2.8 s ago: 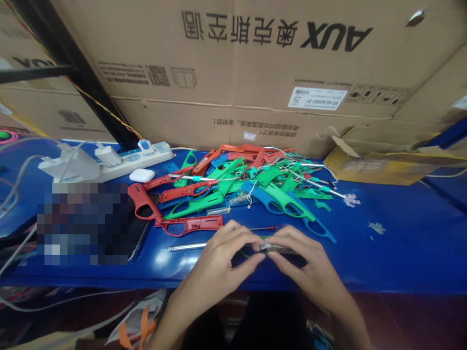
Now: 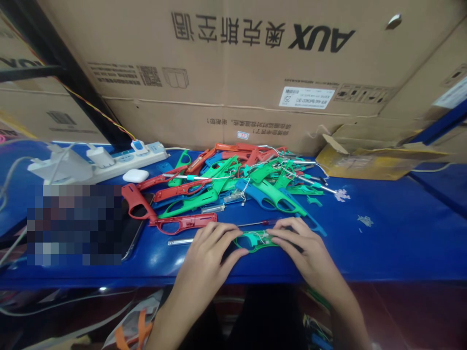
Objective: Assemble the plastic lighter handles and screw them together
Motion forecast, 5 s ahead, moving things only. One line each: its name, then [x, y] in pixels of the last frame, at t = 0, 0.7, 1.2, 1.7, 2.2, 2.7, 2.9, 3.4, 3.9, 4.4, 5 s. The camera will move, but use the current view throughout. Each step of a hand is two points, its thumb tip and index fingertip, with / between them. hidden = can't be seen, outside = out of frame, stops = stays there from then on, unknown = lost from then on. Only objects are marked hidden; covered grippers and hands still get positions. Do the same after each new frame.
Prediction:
green handle shell half: [262, 173] [262, 173] [262, 173] [262, 173] [262, 173] [262, 173] [262, 173] [261, 176] [308, 173] [338, 189] [332, 191]
left hand: [245, 249]/[245, 236] [244, 248]/[245, 236] [244, 248]/[245, 234] [244, 246]/[243, 235] [239, 246]/[241, 233] [228, 237]/[232, 224] [216, 230]/[222, 219] [208, 225]/[213, 217] [208, 226]/[209, 214] [212, 223]/[209, 209] [290, 182]/[300, 173]
right hand: [275, 238]/[265, 235] [278, 240]/[257, 234] [264, 252]/[253, 236] [262, 251]/[253, 237] [268, 238]/[260, 221] [286, 221]/[281, 214] [293, 216]/[287, 207] [273, 182]/[251, 169] [301, 177]/[304, 147] [351, 194]/[359, 185] [343, 199]/[346, 192]

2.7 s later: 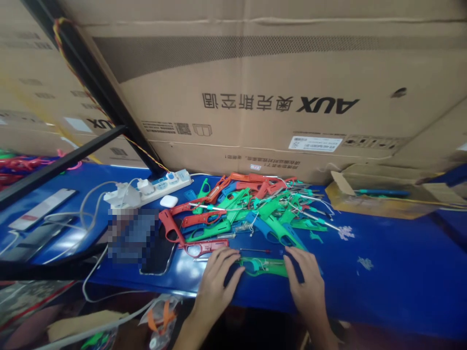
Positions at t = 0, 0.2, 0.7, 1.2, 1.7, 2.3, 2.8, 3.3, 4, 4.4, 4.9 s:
green handle shell half: [271, 207] [271, 207] [270, 209] [305, 227] [337, 235] [332, 235] [330, 237] [338, 246] [274, 264] [267, 265] [266, 263]
left hand: [238, 266]/[242, 257] [230, 261]/[235, 252] [224, 257]/[228, 249] [224, 257]/[225, 247] [227, 255]/[225, 242] [292, 228]/[302, 220] [322, 219]/[323, 223] [316, 203]/[316, 193] [245, 258]/[252, 247] [236, 263]/[241, 255] [236, 263]/[242, 257]
right hand: [287, 258]/[283, 250] [293, 256]/[289, 246] [279, 220]/[260, 206] [297, 235]/[300, 218] [343, 249]/[355, 237] [335, 252]/[343, 241] [330, 251]/[345, 246] [336, 262]/[348, 253] [288, 280]/[288, 265] [282, 276]/[280, 259] [280, 273]/[277, 259]

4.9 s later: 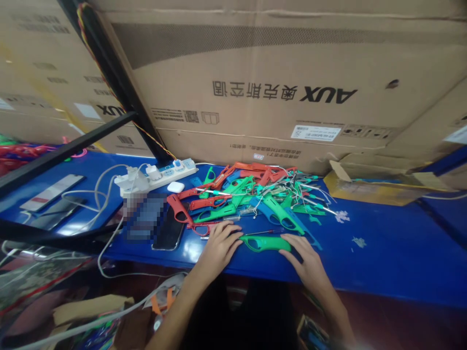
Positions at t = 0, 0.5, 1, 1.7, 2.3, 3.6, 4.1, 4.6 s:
green handle shell half: [268, 242] [268, 246] [268, 246] [267, 246] [266, 247] hidden [327, 240] [327, 240]
green handle shell half: hidden hidden hidden hidden hidden [289, 197] [307, 173] [308, 216]
left hand: [241, 241]/[246, 235] [241, 242]/[245, 237] [240, 241]/[244, 237] [240, 241]/[244, 240] [239, 243]/[242, 239] [236, 238]/[237, 224] stops
right hand: [282, 249]/[279, 237] [279, 254]/[279, 242] [279, 253]/[278, 243] [277, 254]/[273, 240] [278, 254]/[277, 243] [287, 201]/[279, 205] [309, 173]/[301, 167] [305, 215]/[304, 204]

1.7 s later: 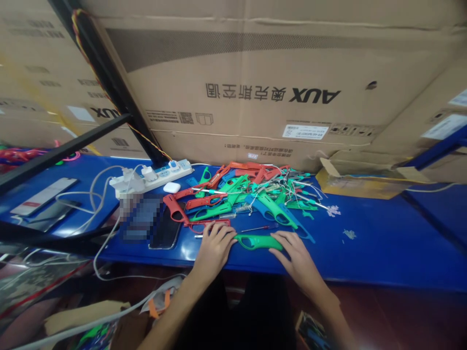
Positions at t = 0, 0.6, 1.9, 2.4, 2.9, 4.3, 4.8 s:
green handle shell half: [262, 241] [261, 242] hidden [318, 233] stops
green handle shell half: hidden hidden [282, 194] [298, 170] [299, 210] [261, 243] [261, 242]
left hand: [235, 238]/[240, 236] [235, 239]/[238, 235] [231, 235]/[232, 221] [229, 233]/[229, 220] [231, 237]/[230, 221] [235, 238]/[238, 235] [235, 238]/[239, 234]
right hand: [271, 248]/[268, 235] [272, 249]/[272, 238] [281, 198]/[273, 202] [300, 169]/[293, 164] [296, 209]/[296, 199] [268, 249]/[264, 240] [269, 249]/[264, 240]

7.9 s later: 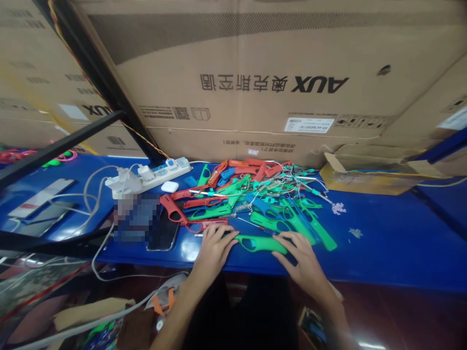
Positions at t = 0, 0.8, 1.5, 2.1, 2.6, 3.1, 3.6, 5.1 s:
green lighter body with metal nozzle: [261, 246] [261, 244] [262, 245] [260, 244] [251, 254] [251, 254] [252, 255] [229, 238]
green handle shell half: [263, 243] [263, 241] [264, 242] [262, 242] [252, 253] [253, 257] [254, 257] [229, 243]
left hand: [236, 239]/[241, 232] [236, 239]/[241, 233] [237, 239]/[243, 233] [235, 239]/[239, 236] [238, 245]/[244, 243] [234, 219]/[243, 211] [246, 226]/[257, 228] [229, 216]/[239, 219]
right hand: [275, 252]/[272, 237] [276, 249]/[271, 235] [275, 250]/[271, 237] [276, 248]/[271, 236] [261, 260]/[259, 251] [238, 261]/[247, 272] [238, 260]/[247, 270] [356, 236]/[356, 240]

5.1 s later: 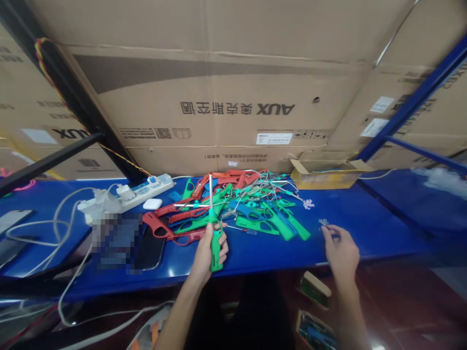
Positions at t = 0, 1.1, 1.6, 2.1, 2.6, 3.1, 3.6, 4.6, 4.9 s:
green lighter body with metal nozzle: [216, 243] [212, 245] [207, 245] [202, 244] [198, 243] [192, 244] [200, 239] stops
green handle shell half: [217, 247] [214, 248] [208, 248] [204, 247] [200, 246] [195, 246] [203, 241] stops
red-handled screwdriver: [244, 230] [244, 230] [244, 230] [244, 230] [244, 230] [244, 230] [244, 230] [245, 243] [243, 243]
small silver screw: hidden [326, 226] [324, 225] [229, 249] [208, 255] [202, 254] hidden hidden hidden
left hand: [214, 221]/[224, 224] [208, 226]/[219, 224] [204, 229]/[216, 225] [196, 229]/[206, 223] [189, 232]/[203, 232] [182, 233]/[196, 233] [195, 232]/[208, 232] [196, 228]/[210, 242] [199, 227]/[208, 236]
right hand: [320, 223]/[323, 228] [327, 223]/[327, 226] [324, 226]/[326, 225] [234, 249]/[234, 251] [210, 252]/[208, 259] [204, 261]/[198, 256] [221, 251]/[220, 236] [251, 235]/[251, 236] [250, 236]/[249, 237]

